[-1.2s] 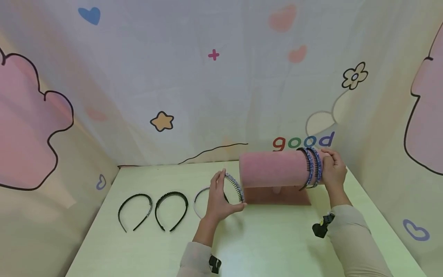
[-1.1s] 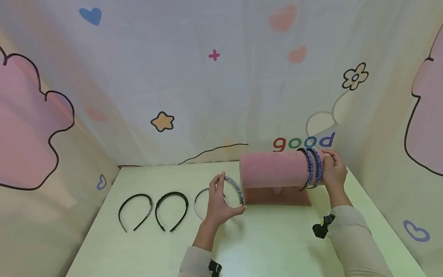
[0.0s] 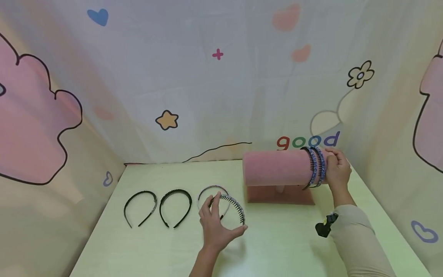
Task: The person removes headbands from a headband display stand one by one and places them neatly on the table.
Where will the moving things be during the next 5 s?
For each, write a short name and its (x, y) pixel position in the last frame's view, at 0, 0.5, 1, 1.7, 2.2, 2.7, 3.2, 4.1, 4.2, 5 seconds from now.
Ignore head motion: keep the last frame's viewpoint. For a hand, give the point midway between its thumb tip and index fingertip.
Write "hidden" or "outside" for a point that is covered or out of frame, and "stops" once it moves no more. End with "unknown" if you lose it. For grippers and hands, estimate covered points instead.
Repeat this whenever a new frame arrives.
black toothed headband with pale beads: (235, 202) (228, 206) (225, 212) (219, 220) (219, 221) (218, 217) (216, 214) (202, 233) stops
left hand: (235, 204) (228, 210) (227, 215) (225, 223) (224, 226) (223, 220) (223, 217) (233, 200) (234, 197) (256, 176)

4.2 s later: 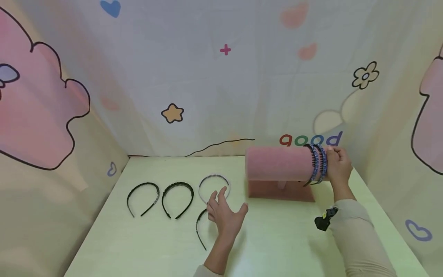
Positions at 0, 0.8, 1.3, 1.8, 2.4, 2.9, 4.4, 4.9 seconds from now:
left hand: (236, 191) (259, 171) (275, 166) (286, 161) (300, 158) (305, 152) (313, 157) (309, 159)

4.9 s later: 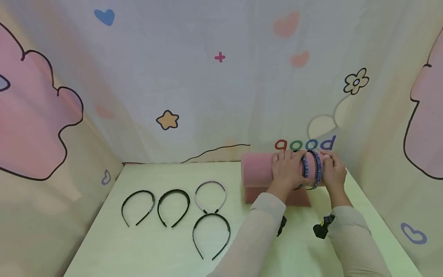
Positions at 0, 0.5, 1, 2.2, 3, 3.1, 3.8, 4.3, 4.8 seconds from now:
black toothed headband with blue beads: (305, 167) (298, 168) (290, 170) (276, 167) (268, 168) (266, 168) (265, 166) stops
left hand: (305, 164) (297, 165) (290, 166) (278, 166) (270, 167) (269, 167) (267, 161) stops

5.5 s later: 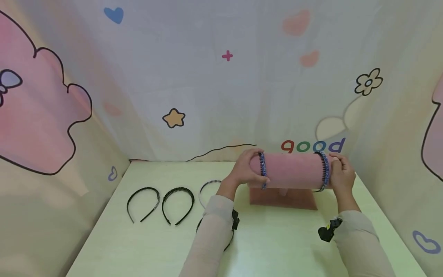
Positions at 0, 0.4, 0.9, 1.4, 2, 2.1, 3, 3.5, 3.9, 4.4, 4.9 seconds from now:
black toothed headband with blue beads: (263, 167) (265, 167) (260, 168) (258, 168) (256, 168) (256, 168) (252, 167) (244, 168) (234, 175) (228, 184) (218, 195)
left hand: (266, 163) (266, 165) (261, 166) (259, 165) (258, 165) (258, 165) (255, 165) (247, 167) (238, 172) (233, 180) (223, 189)

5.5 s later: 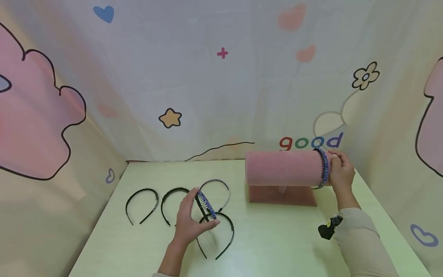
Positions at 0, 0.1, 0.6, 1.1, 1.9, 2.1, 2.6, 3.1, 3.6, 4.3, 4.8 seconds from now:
black toothed headband with blue beads: (206, 204) (206, 205) (191, 216) (175, 219) (167, 223) (168, 227) (169, 230) (172, 227) (172, 225) (161, 229) (161, 229)
left hand: (211, 200) (209, 201) (195, 211) (183, 215) (178, 222) (178, 227) (175, 231) (177, 227) (177, 223) (171, 219) (178, 209)

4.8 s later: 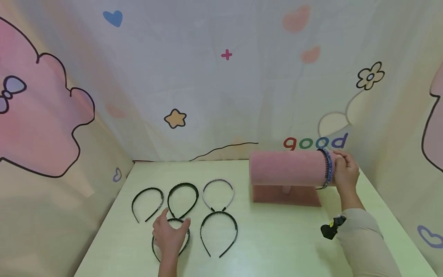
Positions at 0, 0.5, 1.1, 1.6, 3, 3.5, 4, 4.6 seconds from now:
left hand: (183, 208) (191, 201) (207, 189) (220, 182) (265, 175) (279, 171) (296, 167) (312, 160)

